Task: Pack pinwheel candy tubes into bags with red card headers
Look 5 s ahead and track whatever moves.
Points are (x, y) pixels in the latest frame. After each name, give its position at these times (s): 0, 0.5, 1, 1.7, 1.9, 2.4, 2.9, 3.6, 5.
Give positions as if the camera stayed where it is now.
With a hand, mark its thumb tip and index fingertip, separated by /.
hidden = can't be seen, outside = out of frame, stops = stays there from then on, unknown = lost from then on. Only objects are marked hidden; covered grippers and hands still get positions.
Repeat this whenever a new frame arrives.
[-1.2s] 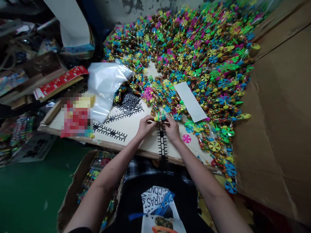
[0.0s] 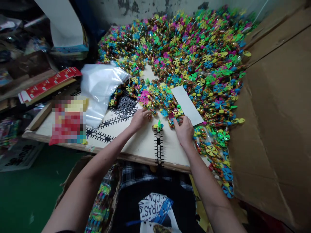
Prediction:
black plastic tube rack: (159, 144) (159, 144) (159, 144) (154, 146) (156, 146) (162, 147) (162, 148) (165, 146) (167, 149)
yellow pinwheel candy tube: hidden (144, 110) (133, 117) (149, 127) (151, 128) (154, 130) (156, 129) (159, 129) (161, 134)
blue pinwheel candy tube: hidden (174, 109) (169, 127) (160, 130) (162, 130) (166, 128) (166, 130) (167, 129) (168, 132)
pink pinwheel candy tube: hidden hidden (149, 133) (149, 133) (149, 133) (149, 133) (149, 133) (149, 133) (150, 139)
left hand: (146, 116)/(151, 115) (147, 116)/(145, 111) (138, 118)/(133, 117) (156, 130)/(149, 128) (158, 131)/(151, 129) (160, 137)/(158, 132) (159, 135)/(158, 129) (154, 134)/(155, 126) (153, 142)/(153, 139)
right hand: (175, 118)/(178, 119) (173, 110)/(170, 111) (167, 132)/(167, 130) (161, 136)/(158, 130) (161, 135)/(158, 130) (163, 134)/(162, 128) (164, 135)/(162, 129) (167, 137)/(164, 129) (171, 141)/(171, 137)

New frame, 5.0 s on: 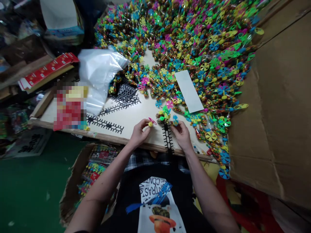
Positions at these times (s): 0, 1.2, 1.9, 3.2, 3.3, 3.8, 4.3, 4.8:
black plastic tube rack: (167, 134) (163, 135) (163, 134) (156, 131) stops
pink pinwheel candy tube: (150, 124) (158, 122) (159, 120) (153, 118) (153, 118) (153, 118) (153, 118) hidden
blue pinwheel candy tube: (175, 122) (165, 122) (167, 120) (160, 119) (160, 119) (160, 119) (160, 119) hidden
green pinwheel candy tube: hidden hidden hidden (179, 109) (177, 108) (179, 123) (177, 120) (164, 126)
pink pinwheel candy tube: hidden hidden hidden hidden (146, 84) (144, 83) (141, 92) (149, 125)
left hand: (154, 127)/(153, 124) (159, 128)/(162, 125) (161, 126)/(160, 122) (150, 118)/(154, 118) (146, 114)/(150, 114) (146, 91)/(149, 89) (144, 100)/(141, 94) (150, 129)/(150, 125)
right hand: (171, 126)/(172, 123) (165, 127)/(163, 121) (165, 126)/(167, 122) (177, 111)/(176, 109) (176, 111)/(176, 108) (183, 120)/(178, 118) (176, 126)/(177, 119) (164, 130)/(163, 127)

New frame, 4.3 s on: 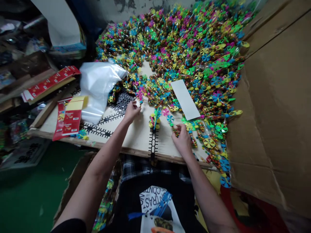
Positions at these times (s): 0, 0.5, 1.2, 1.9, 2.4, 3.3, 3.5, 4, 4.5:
black plastic tube rack: (154, 139) (154, 139) (155, 137) (155, 138) (159, 137) (160, 137) (158, 136) (155, 135) (156, 134)
green pinwheel candy tube: (174, 127) (161, 135) (159, 132) (159, 129) (162, 127) (161, 128) (160, 128) (159, 131) (160, 128)
pink pinwheel candy tube: (138, 101) (147, 133) (147, 131) (145, 130) (147, 130) (154, 129) (154, 129) (152, 129) (153, 126)
left hand: (141, 108)/(138, 103) (148, 137)/(148, 133) (151, 137)/(152, 133) (153, 132)/(151, 134) (153, 133)/(150, 131) (157, 135)/(155, 129) (156, 134)/(154, 129) (154, 134)/(152, 131) (148, 99)/(148, 97)
right hand: (174, 133)/(174, 126) (162, 138)/(160, 134) (159, 135)/(158, 131) (158, 133)/(159, 130) (160, 134)/(161, 129) (159, 134)/(158, 129) (160, 134)/(159, 128) (159, 135)/(158, 132) (161, 100)/(161, 102)

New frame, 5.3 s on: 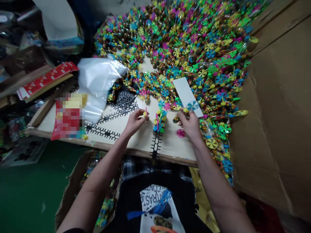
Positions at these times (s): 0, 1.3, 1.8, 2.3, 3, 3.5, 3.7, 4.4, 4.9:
pink pinwheel candy tube: (145, 115) (156, 138) (158, 137) (159, 136) (159, 136) (159, 136) hidden hidden hidden
blue pinwheel candy tube: (185, 111) (164, 140) (166, 138) (166, 135) (166, 135) (166, 135) hidden hidden hidden
blue pinwheel candy tube: hidden hidden hidden hidden (142, 109) (146, 138) (157, 145) (158, 143) (155, 140)
blue pinwheel candy tube: hidden hidden hidden hidden (165, 98) (176, 139) (171, 145) (166, 141) (163, 140)
left hand: (150, 115)/(147, 113) (157, 143)/(157, 139) (159, 143)/(159, 140) (148, 107)/(153, 107) (145, 111)/(143, 110) (146, 138)/(148, 136) (157, 148)/(156, 147) (159, 147)/(159, 147) (150, 143)/(152, 139)
right hand: (177, 109)/(178, 109) (166, 143)/(163, 138) (167, 141)/(162, 138) (183, 112)/(179, 109) (166, 99)/(165, 98) (174, 137)/(175, 132) (170, 147)/(170, 144) (168, 144)/(163, 141) (173, 131)/(167, 128)

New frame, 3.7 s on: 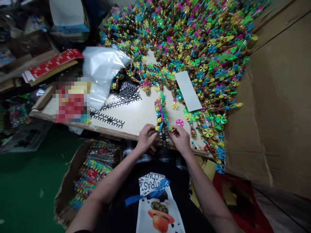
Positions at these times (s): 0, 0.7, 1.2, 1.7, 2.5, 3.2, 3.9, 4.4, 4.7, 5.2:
blue pinwheel candy tube: (170, 128) (166, 125) (163, 124) (163, 124) (163, 124) hidden hidden hidden hidden hidden
green pinwheel candy tube: hidden hidden hidden (148, 82) (141, 108) (154, 130) (154, 129) (152, 130) (154, 129) (156, 128)
yellow pinwheel candy tube: hidden hidden hidden (160, 86) (173, 129) (164, 131) stops
left hand: (156, 132)/(156, 131) (159, 131)/(159, 130) (150, 127)/(153, 124) (148, 84)/(152, 86) (139, 114)/(141, 111) (155, 133)/(153, 130) (154, 133)/(154, 130) (153, 132)/(152, 130) (153, 132)/(153, 130) (153, 132)/(155, 128)
right hand: (169, 130)/(169, 128) (167, 129)/(163, 126) (173, 117)/(167, 114) (163, 88)/(159, 89) (170, 132)/(170, 126) (164, 134)/(164, 132) (163, 134)/(163, 132) (162, 134)/(162, 132) (163, 134)/(162, 132) (166, 132)/(162, 130)

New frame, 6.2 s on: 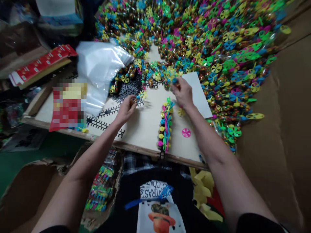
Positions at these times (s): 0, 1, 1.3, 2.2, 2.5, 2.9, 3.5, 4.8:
black plastic tube rack: (165, 131) (165, 131) (165, 131) (164, 136) (165, 134) (165, 134) (167, 135) (165, 122)
yellow pinwheel tube with blue cap: (139, 97) (126, 111) (151, 140) (153, 146) (157, 145) (157, 144) (159, 144) (152, 129)
yellow pinwheel tube with blue cap: (174, 82) (183, 149) (175, 150) (167, 149) (168, 148) (169, 147) (168, 148) (157, 134)
left hand: (136, 103)/(137, 99) (128, 121)/(128, 119) (153, 151)/(148, 145) (150, 151)/(153, 148) (156, 153)/(157, 149) (156, 151)/(156, 148) (156, 152)/(159, 148) (136, 98)/(136, 99)
right hand: (170, 86)/(169, 83) (178, 154)/(180, 149) (172, 156)/(173, 152) (167, 155)/(166, 152) (167, 154)/(167, 151) (167, 154)/(169, 151) (167, 153)/(166, 152) (182, 147)/(178, 144)

